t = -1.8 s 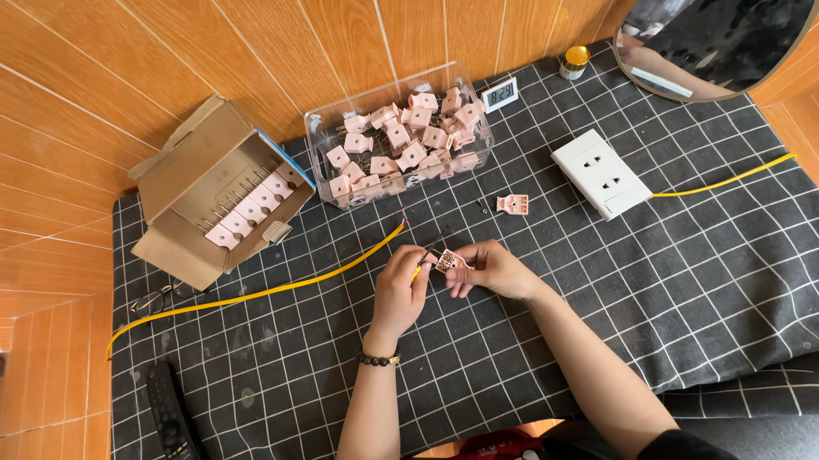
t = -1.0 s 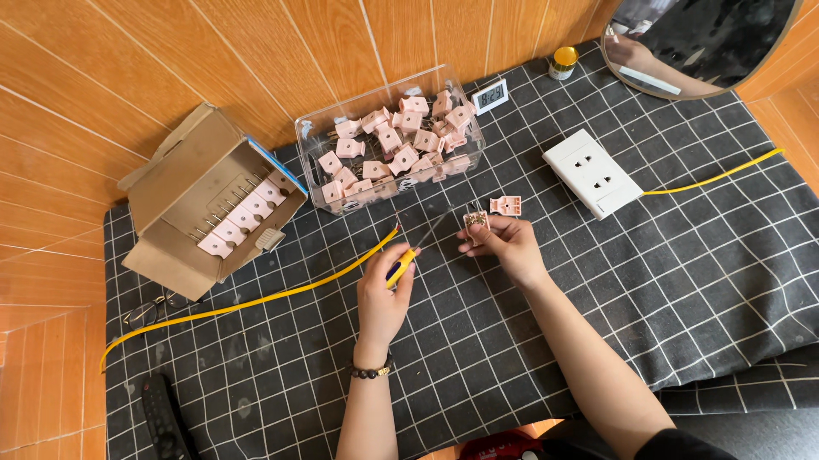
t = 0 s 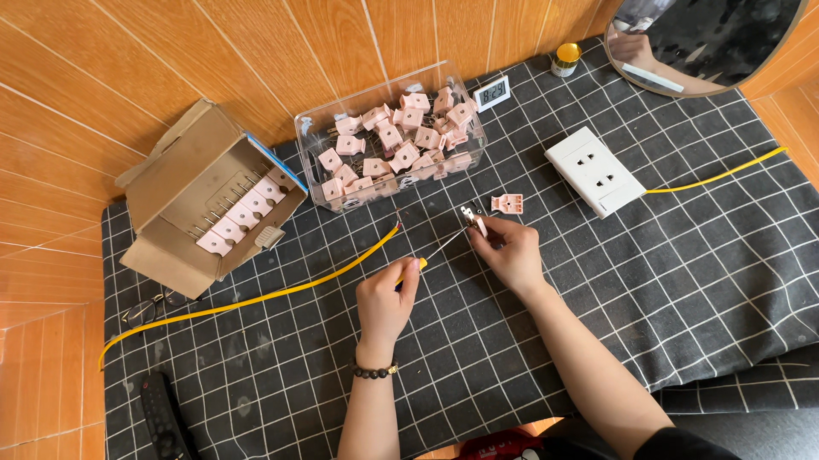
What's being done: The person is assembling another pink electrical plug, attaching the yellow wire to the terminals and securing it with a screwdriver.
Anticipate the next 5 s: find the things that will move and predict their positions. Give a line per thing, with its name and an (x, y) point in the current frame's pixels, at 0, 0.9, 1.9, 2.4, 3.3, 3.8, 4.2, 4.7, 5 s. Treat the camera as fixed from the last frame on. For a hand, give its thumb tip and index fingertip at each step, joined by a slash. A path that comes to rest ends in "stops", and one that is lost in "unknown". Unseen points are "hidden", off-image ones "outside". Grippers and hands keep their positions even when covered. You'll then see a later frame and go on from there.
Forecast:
pink plug body with metal terminals: (475, 221) (475, 219) (477, 216) (509, 202) (460, 249) (458, 239) (451, 254) (445, 254) (438, 261)
pink plug cover: (508, 203) (508, 203) (508, 203) (501, 204) (444, 256) (430, 255) (444, 259) (445, 253) (438, 260)
left hand: (420, 264)/(416, 261) (418, 262)/(416, 248) (421, 260)/(421, 248) (428, 263)/(427, 253) (445, 266)/(436, 237) (445, 271)/(417, 237) (457, 275)/(436, 243) (458, 276)/(438, 244) (431, 262)/(424, 251)
right hand: (469, 232)/(472, 221) (471, 230)/(474, 222) (468, 226)/(475, 219) (504, 206)/(503, 201) (460, 256)/(444, 256) (458, 242)/(447, 249) (460, 237)/(439, 257) (445, 262)/(434, 251) (440, 277)/(431, 250)

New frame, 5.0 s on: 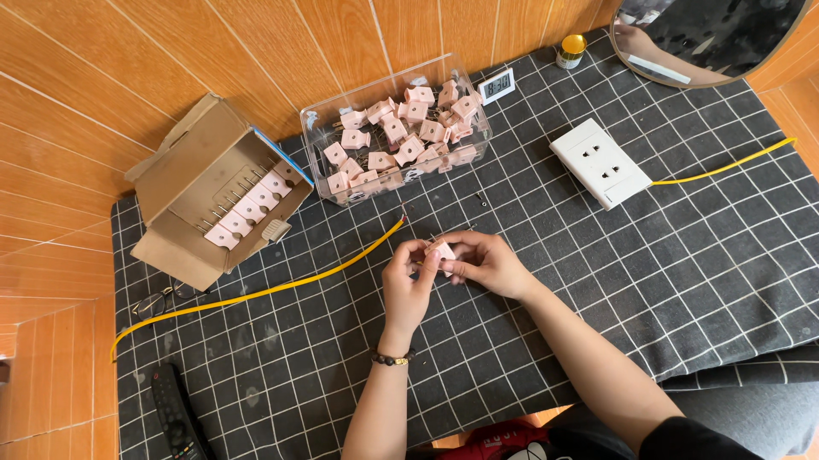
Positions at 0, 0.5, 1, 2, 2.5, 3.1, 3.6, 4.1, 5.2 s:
yellow-handled screwdriver: (435, 255) (435, 255) (435, 255) (435, 255) (435, 255) (435, 255) hidden hidden (416, 228)
pink plug body with metal terminals: (442, 253) (439, 258) (443, 260) (429, 248) (436, 253) (434, 255) (436, 256) (433, 257) (490, 192)
pink plug cover: (442, 252) (439, 258) (443, 259) (429, 246) (436, 252) (434, 253) (436, 256) (433, 257) (490, 192)
left hand: (434, 254)/(428, 243) (431, 251)/(424, 244) (435, 252)/(428, 246) (426, 244)/(424, 240) (426, 246)/(423, 242) (422, 246)/(421, 243) (422, 246)/(422, 244) (424, 246)/(425, 243) (416, 252)/(402, 241)
right hand: (443, 268)/(434, 242) (466, 236)/(463, 207) (469, 219)/(470, 208) (436, 256)/(437, 252) (449, 247)/(455, 221) (483, 216)/(484, 213) (436, 247)/(429, 248) (441, 248)/(431, 251) (485, 204)/(484, 193)

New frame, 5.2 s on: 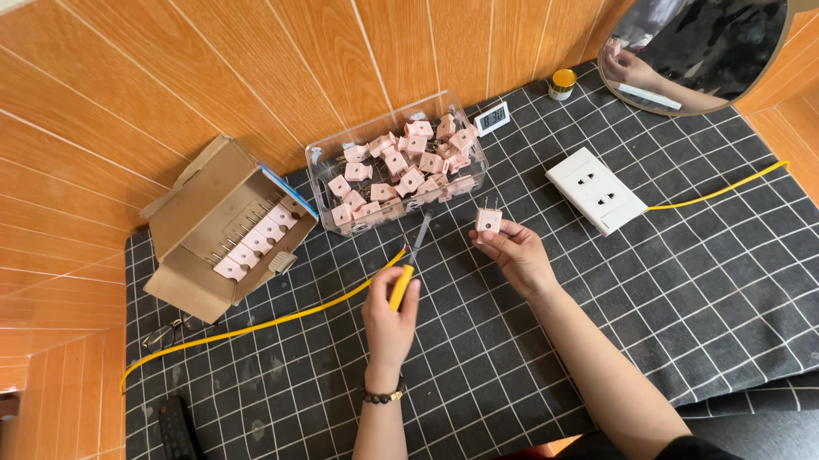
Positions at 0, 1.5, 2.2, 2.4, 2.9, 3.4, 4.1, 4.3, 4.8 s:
yellow-handled screwdriver: (408, 270) (436, 281) (431, 276) (430, 275) (432, 274) (435, 276) (436, 274) (436, 277) (427, 276)
pink plug body with metal terminals: (488, 221) (482, 235) (481, 233) (482, 232) (483, 231) (484, 231) (484, 232) (484, 232) (479, 237)
pink plug cover: (488, 221) (480, 236) (479, 235) (480, 234) (480, 232) (481, 233) (482, 232) (481, 234) (476, 239)
left hand: (416, 282)/(402, 271) (425, 285)/(425, 272) (431, 281)/(423, 265) (430, 281)/(426, 263) (428, 280)/(428, 267) (426, 281)/(427, 267) (433, 283)/(436, 272) (421, 280)/(420, 265) (410, 277)/(411, 266)
right hand: (483, 233)/(482, 222) (471, 251)/(488, 238) (470, 250)/(487, 238) (472, 248)/(488, 237) (474, 247)/(489, 236) (474, 245)/(489, 234) (475, 244)/(488, 232) (474, 245)/(488, 236) (469, 250)/(483, 238)

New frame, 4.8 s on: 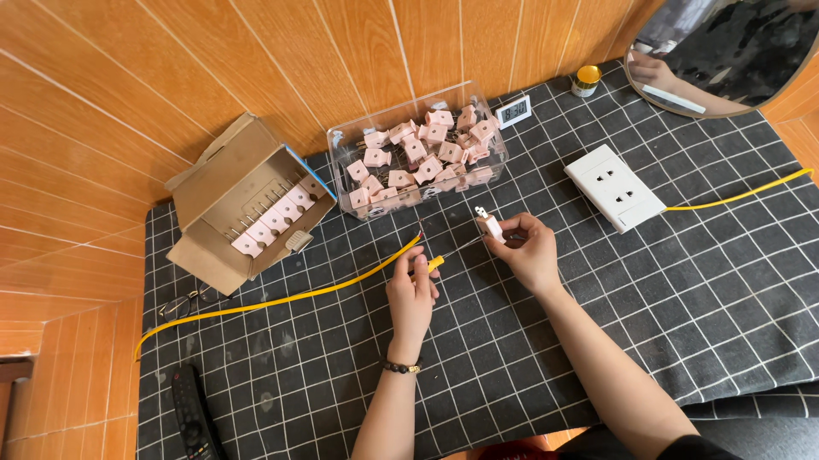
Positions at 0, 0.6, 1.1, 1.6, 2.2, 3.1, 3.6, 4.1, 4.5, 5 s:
yellow-handled screwdriver: (439, 261) (441, 260) (438, 260) (445, 262) (452, 264) (457, 265) stops
pink plug body with metal terminals: (491, 226) (492, 224) (491, 224) (495, 222) (498, 220) (509, 210) (509, 217) (456, 265) (385, 302) (276, 194)
pink plug cover: (489, 227) (489, 225) (488, 225) (492, 223) (497, 222) (508, 211) (509, 217) (456, 265) (385, 302) (276, 194)
left hand: (421, 261)/(423, 251) (427, 261)/(425, 245) (423, 264)/(424, 249) (432, 263)/(444, 261) (429, 260)/(457, 262) (461, 272)/(455, 259) (455, 275)/(450, 265) (470, 282)/(459, 260) (396, 310)/(382, 292) (283, 201)/(273, 203)
right hand: (481, 238)/(496, 227) (483, 234)/(496, 223) (483, 235)/(495, 223) (485, 236)/(500, 223) (491, 235)/(505, 221) (504, 225)/(518, 208) (497, 229)/(513, 217) (455, 272)/(455, 259) (436, 311)/(430, 288) (436, 306)/(431, 304)

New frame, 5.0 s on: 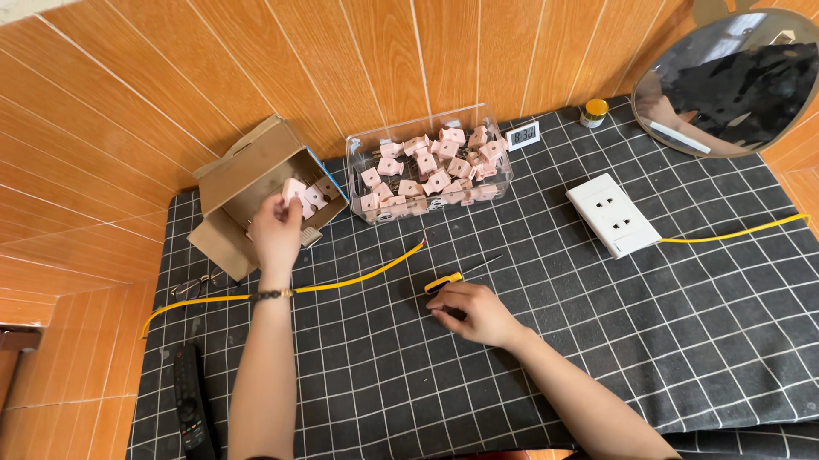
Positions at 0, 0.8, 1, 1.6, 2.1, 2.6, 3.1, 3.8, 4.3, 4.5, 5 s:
yellow-handled screwdriver: (457, 276) (457, 276) (457, 276) (457, 276) (457, 276) (457, 276) (457, 276) (451, 272) (434, 260) (433, 261) (445, 270)
pink plug body with metal terminals: (294, 192) (305, 164) stops
pink plug cover: (294, 192) (305, 164) stops
pink electrical plug: hidden hidden hidden hidden hidden hidden (441, 229) (484, 238) (494, 238) (498, 232) (505, 233)
left hand: (300, 199)/(290, 201) (297, 174)/(294, 167) (295, 190)/(273, 176) (392, 167)/(384, 168) (395, 173)/(389, 170) (417, 192)/(400, 182) (439, 227)/(432, 222) (444, 281)/(449, 267) (435, 269)/(426, 252) (433, 270)/(426, 255) (443, 279)/(443, 264)
right hand: (432, 310)/(428, 308) (432, 312)/(430, 309) (432, 309)/(430, 305) (431, 311)/(429, 307) (432, 311)/(429, 307) (434, 305)/(429, 303) (475, 250)/(461, 238) (494, 241)/(482, 229) (485, 249)/(494, 229) (498, 236)/(500, 222) (520, 226)/(489, 226)

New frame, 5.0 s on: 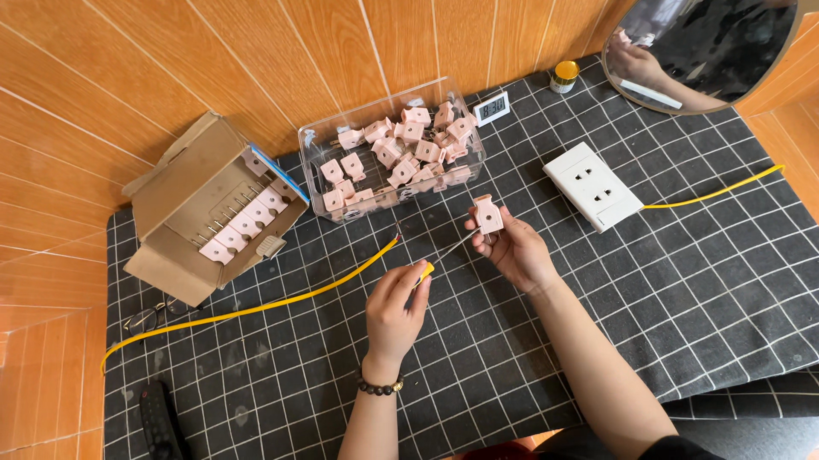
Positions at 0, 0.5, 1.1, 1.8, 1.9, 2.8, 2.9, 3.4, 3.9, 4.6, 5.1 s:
left hand: (427, 277)/(426, 261) (430, 277)/(431, 263) (423, 274)/(426, 254) (437, 275)/(429, 258) (430, 277)/(421, 259) (436, 287)/(427, 271) (437, 285)/(428, 271) (432, 279)/(425, 257) (415, 273)/(432, 268) (411, 271)/(423, 266) (436, 285)/(429, 270)
right hand: (503, 207)/(470, 210) (495, 213)/(465, 218) (485, 220)/(477, 209) (493, 215)/(475, 218) (500, 212)/(475, 218) (503, 216)/(474, 222) (503, 217)/(473, 223) (495, 222)/(483, 209) (484, 231)/(487, 211) (478, 230)/(479, 209) (517, 214)/(488, 210)

